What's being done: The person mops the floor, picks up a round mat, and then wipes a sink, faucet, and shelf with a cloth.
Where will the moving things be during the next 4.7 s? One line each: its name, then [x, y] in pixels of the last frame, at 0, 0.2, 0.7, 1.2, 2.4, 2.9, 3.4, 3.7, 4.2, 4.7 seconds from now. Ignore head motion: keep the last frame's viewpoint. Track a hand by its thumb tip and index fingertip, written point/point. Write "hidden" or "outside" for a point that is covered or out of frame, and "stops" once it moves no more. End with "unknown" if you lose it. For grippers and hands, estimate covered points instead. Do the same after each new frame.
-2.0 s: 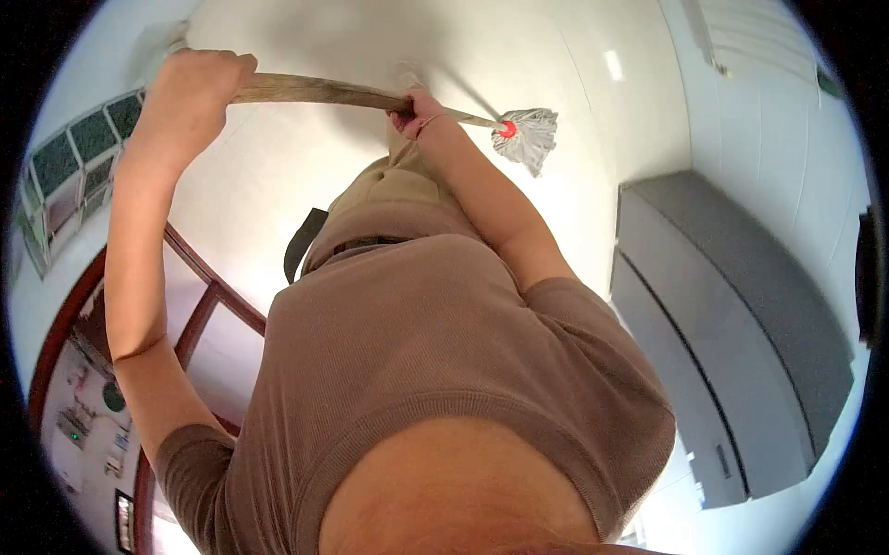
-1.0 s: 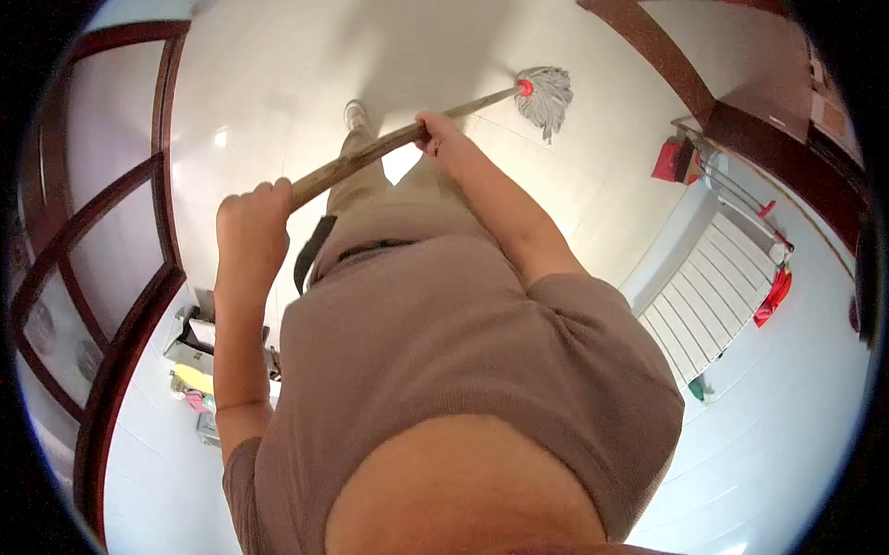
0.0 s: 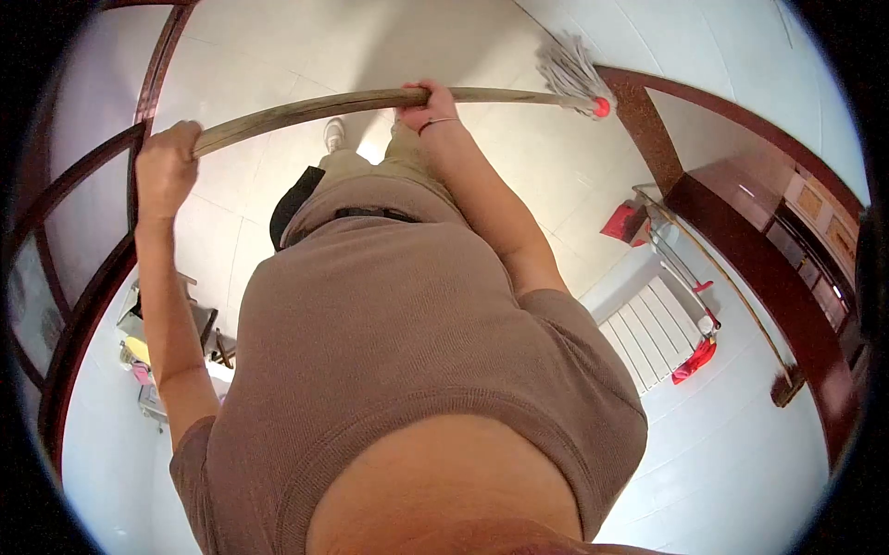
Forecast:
string mop with wooden handle: [396, 97] [460, 106] [434, 99] [303, 123] [158, 231] [266, 171] [264, 173] [300, 169] [302, 183] [586, 115]
left hand: [189, 136]/[197, 128] [326, 99]/[329, 96] [325, 127]/[328, 121] [143, 229]/[144, 224] [116, 348]/[118, 341] [198, 289]/[200, 290] [175, 297]/[175, 295] [172, 289]/[174, 281] [141, 230]/[144, 225] [519, 44]/[624, 3]
right hand: [422, 76]/[417, 79] [494, 95]/[492, 97] [461, 80]/[465, 85] [351, 87]/[352, 89] [190, 174]/[192, 173] [307, 113]/[311, 115] [296, 130]/[301, 132] [326, 129]/[333, 130] [355, 137]/[356, 141] [583, 120]/[584, 120]

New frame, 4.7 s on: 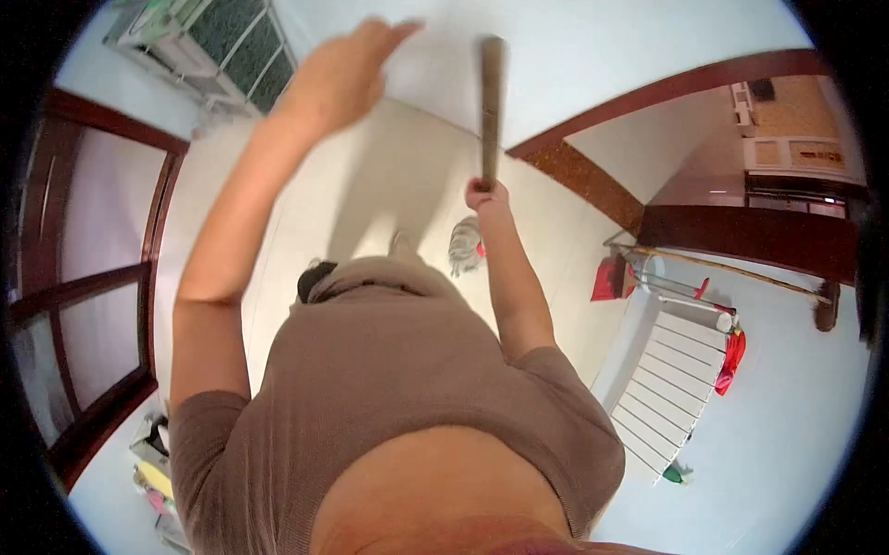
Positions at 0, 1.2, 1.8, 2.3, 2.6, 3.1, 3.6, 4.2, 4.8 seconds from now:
string mop with wooden handle: [489, 166] [553, 145] hidden hidden hidden hidden hidden hidden hidden
left hand: [378, 66]/[404, 32] [291, 348]/[290, 342] [286, 384]/[283, 375] [288, 445]/[286, 442] [293, 443]/[294, 441] [289, 435]/[292, 432] [252, 496]/[255, 494] [239, 483]/[244, 481] [202, 517]/[207, 514]
right hand: [489, 172]/[489, 171] [583, 128]/[574, 120] [414, 236]/[416, 234] [272, 253]/[277, 256] [220, 278]/[224, 278] [149, 405]/[153, 397] [154, 435]/[159, 430] [148, 449]/[151, 442] [144, 456]/[146, 456]

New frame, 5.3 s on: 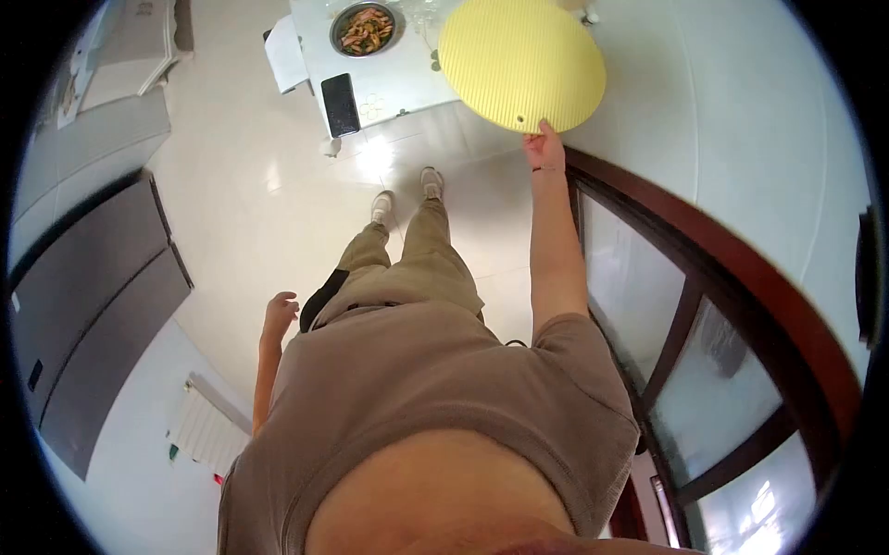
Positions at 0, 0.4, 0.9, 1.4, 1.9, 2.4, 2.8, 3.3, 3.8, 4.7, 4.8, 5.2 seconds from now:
round yellow ribbed mat: [522, 62] [554, 201] [565, 380] [577, 442] [579, 430] [582, 426] [559, 387] [532, 382] [528, 435] [547, 497] [553, 498] [590, 490]
left hand: [294, 303]/[294, 292] [286, 232]/[290, 220] [308, 267]/[313, 255] [356, 296]/[359, 283] [350, 318]/[351, 305] [330, 324]/[332, 310] [311, 343]/[311, 331] [303, 321]/[303, 309] [392, 284]/[400, 272] [463, 377]/[467, 368] [470, 383]/[474, 375] [530, 378]/[532, 370]
right hand: [541, 116]/[543, 113] [544, 271]/[551, 256] [523, 393]/[540, 384] [546, 440]/[559, 435] [547, 430]/[561, 425] [541, 430]/[554, 415] [530, 406]/[544, 387] [514, 401]/[526, 388] [484, 434]/[494, 426] [519, 481]/[523, 480] [524, 482]/[528, 480] [565, 478]/[569, 476]

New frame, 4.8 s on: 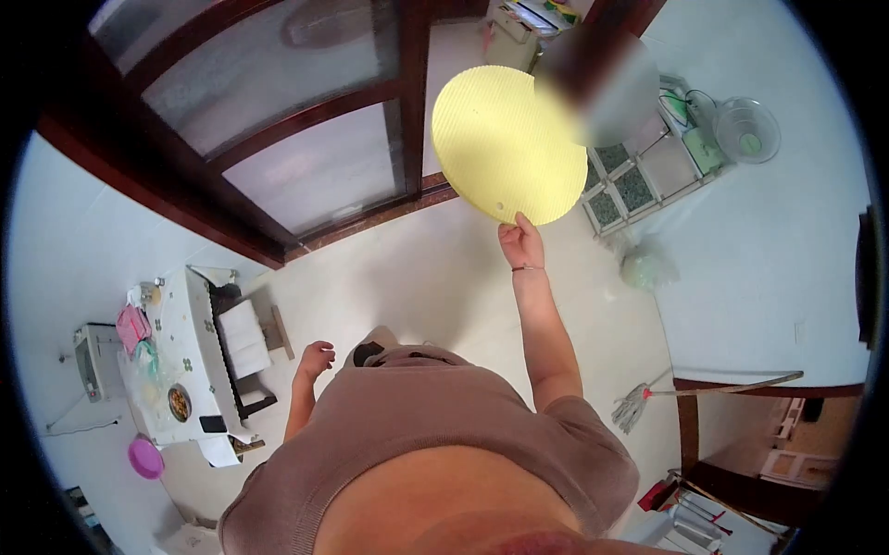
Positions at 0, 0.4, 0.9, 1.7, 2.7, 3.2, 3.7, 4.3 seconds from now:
round yellow ribbed mat: [508, 144] [513, 79] [516, 40] outside outside outside stops
left hand: [331, 350]/[330, 345] [337, 275]/[336, 273] [403, 134]/[401, 133] [413, 137]/[413, 141] [453, 88]/[456, 91] [464, 41]/[467, 42] [483, 54]/[484, 56] [490, 82]/[490, 84]
right hand: [518, 212]/[518, 204] [526, 131]/[526, 126] [529, 74]/[527, 73] [480, 2]/[479, 3] outside outside outside [424, 26]/[426, 26]

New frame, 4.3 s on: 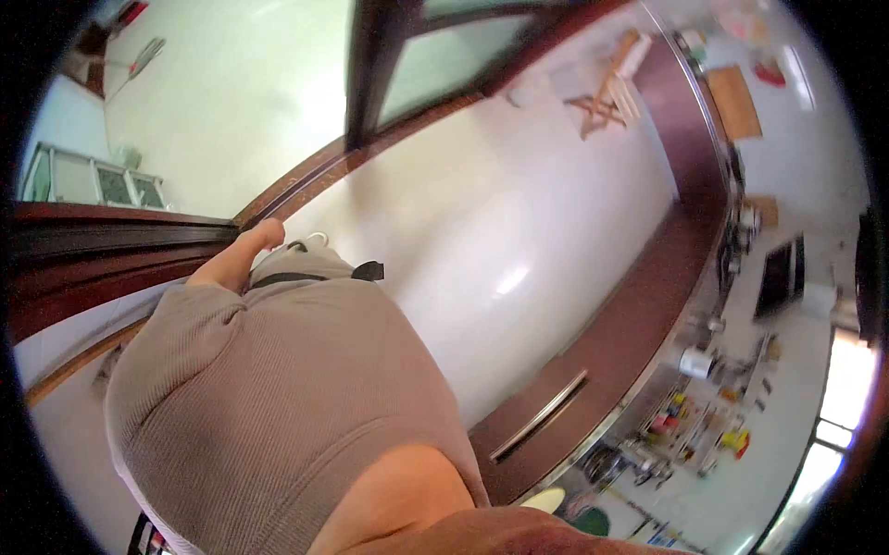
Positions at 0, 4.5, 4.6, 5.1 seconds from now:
right hand: [416, 348]/[413, 351] outside outside outside

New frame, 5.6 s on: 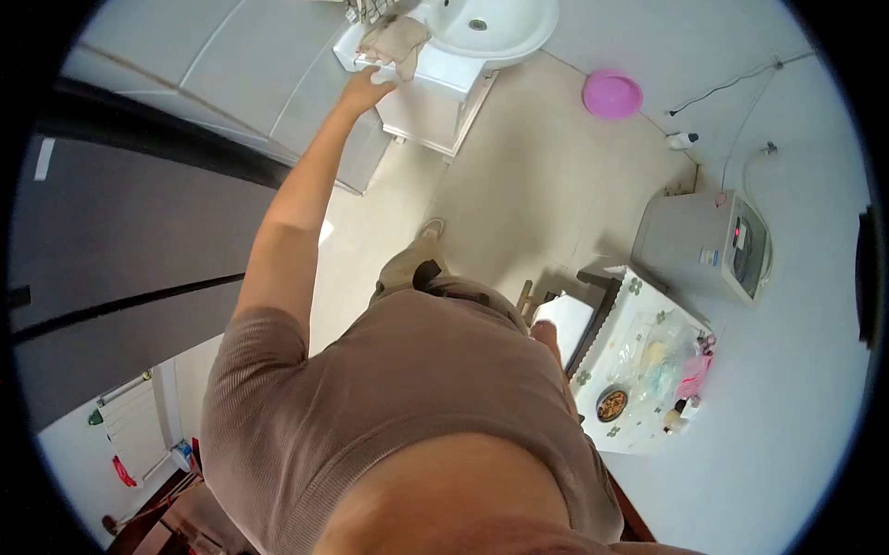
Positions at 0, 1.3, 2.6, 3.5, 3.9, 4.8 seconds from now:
beige cleaning cloth: [394, 42] [463, 55] [526, 34] outside outside [491, 40]
left hand: [395, 82]/[377, 67] [462, 62]/[455, 53] [522, 45]/[518, 34] outside outside [500, 47]/[488, 44]
right hand: [529, 326]/[529, 326] [593, 214]/[590, 214] [629, 142]/[626, 145] [650, 87]/[653, 88] [648, 73]/[651, 74] [634, 67]/[632, 69]

